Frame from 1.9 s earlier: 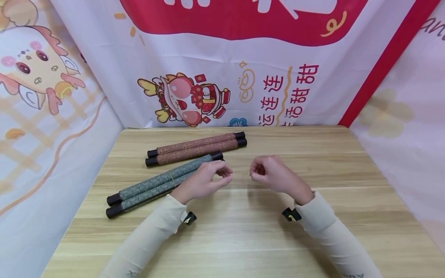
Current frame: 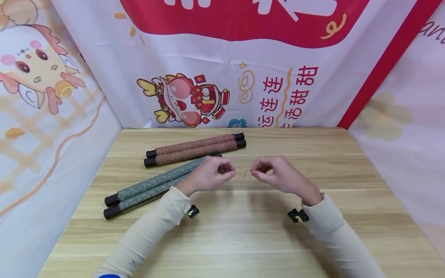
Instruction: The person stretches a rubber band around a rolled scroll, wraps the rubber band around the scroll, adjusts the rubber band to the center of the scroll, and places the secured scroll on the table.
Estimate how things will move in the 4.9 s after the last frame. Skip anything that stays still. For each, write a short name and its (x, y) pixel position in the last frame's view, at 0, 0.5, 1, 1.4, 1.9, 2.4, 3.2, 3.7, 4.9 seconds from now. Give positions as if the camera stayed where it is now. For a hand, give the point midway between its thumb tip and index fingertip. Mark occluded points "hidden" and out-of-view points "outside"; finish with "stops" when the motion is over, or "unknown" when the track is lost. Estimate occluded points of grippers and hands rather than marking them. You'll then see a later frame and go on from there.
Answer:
reddish-brown patterned rolled scroll: (195, 150) (195, 150) (196, 149) (195, 150) (193, 150) (189, 145) (192, 171) (200, 186) (202, 178)
thin yellow rubber band: (248, 173) (263, 175) (263, 178) (262, 179) (261, 180) (258, 181) (266, 173) (266, 166) (262, 153)
left hand: (232, 173) (196, 152) (190, 150) (192, 153) (190, 154) (188, 148) (189, 173) (195, 188) (198, 181)
right hand: (249, 174) (262, 174) (261, 176) (260, 177) (259, 180) (257, 180) (264, 171) (264, 166) (263, 164)

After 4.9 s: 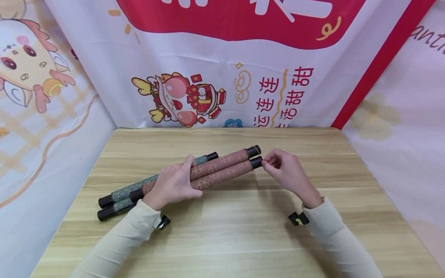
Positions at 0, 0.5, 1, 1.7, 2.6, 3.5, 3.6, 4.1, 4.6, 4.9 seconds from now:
reddish-brown patterned rolled scroll: (199, 178) (200, 180) (206, 186) (205, 178) (209, 174) (211, 185) (211, 186) (213, 189) (211, 197) (207, 196)
thin yellow rubber band: (259, 153) (258, 158) (268, 182) (260, 160) (259, 150) (259, 164) (257, 165) (253, 169) (248, 172) (247, 171)
left hand: (195, 181) (199, 183) (204, 186) (204, 179) (205, 178) (209, 188) (209, 190) (211, 192) (230, 193) (248, 181)
right hand: (260, 163) (259, 163) (258, 165) (259, 165) (261, 161) (256, 168) (255, 166) (250, 167) (242, 166) (241, 168)

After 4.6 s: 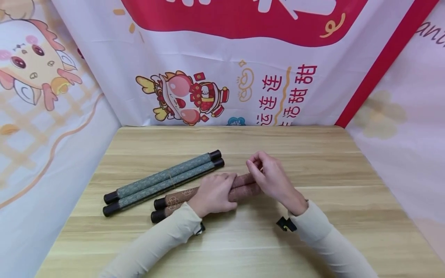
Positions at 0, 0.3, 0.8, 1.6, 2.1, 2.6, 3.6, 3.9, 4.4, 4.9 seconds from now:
reddish-brown patterned rolled scroll: (214, 195) (210, 193) (206, 185) (192, 160) (201, 175) (202, 173) (206, 177) (208, 186) stops
thin yellow rubber band: (250, 169) (249, 168) (248, 167) (215, 138) (243, 157) (244, 150) (246, 159) (253, 166) stops
left hand: (233, 191) (251, 179) (247, 170) (218, 145) (239, 154) (234, 146) (239, 151) (253, 168) stops
right hand: (244, 163) (244, 165) (238, 194) (243, 187) (230, 198) (256, 186) (262, 161) (255, 156) (251, 158) (249, 155)

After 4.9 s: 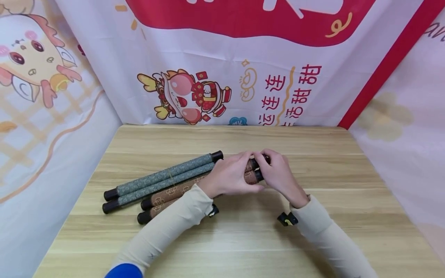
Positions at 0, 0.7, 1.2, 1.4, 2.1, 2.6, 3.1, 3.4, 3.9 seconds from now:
reddish-brown patterned rolled scroll: (207, 188) (220, 180) (215, 184) (215, 184) (215, 184) (222, 182) (220, 185) (216, 186) (193, 155)
thin yellow rubber band: (252, 171) (245, 173) hidden hidden hidden hidden (219, 185) (214, 186) (191, 154)
left hand: (255, 173) (235, 177) (263, 167) (250, 175) (252, 174) (230, 182) (220, 186) (215, 186) (195, 159)
right hand: (251, 156) (264, 151) (262, 151) (263, 152) (262, 153) (270, 154) (268, 156) (265, 157) (266, 162)

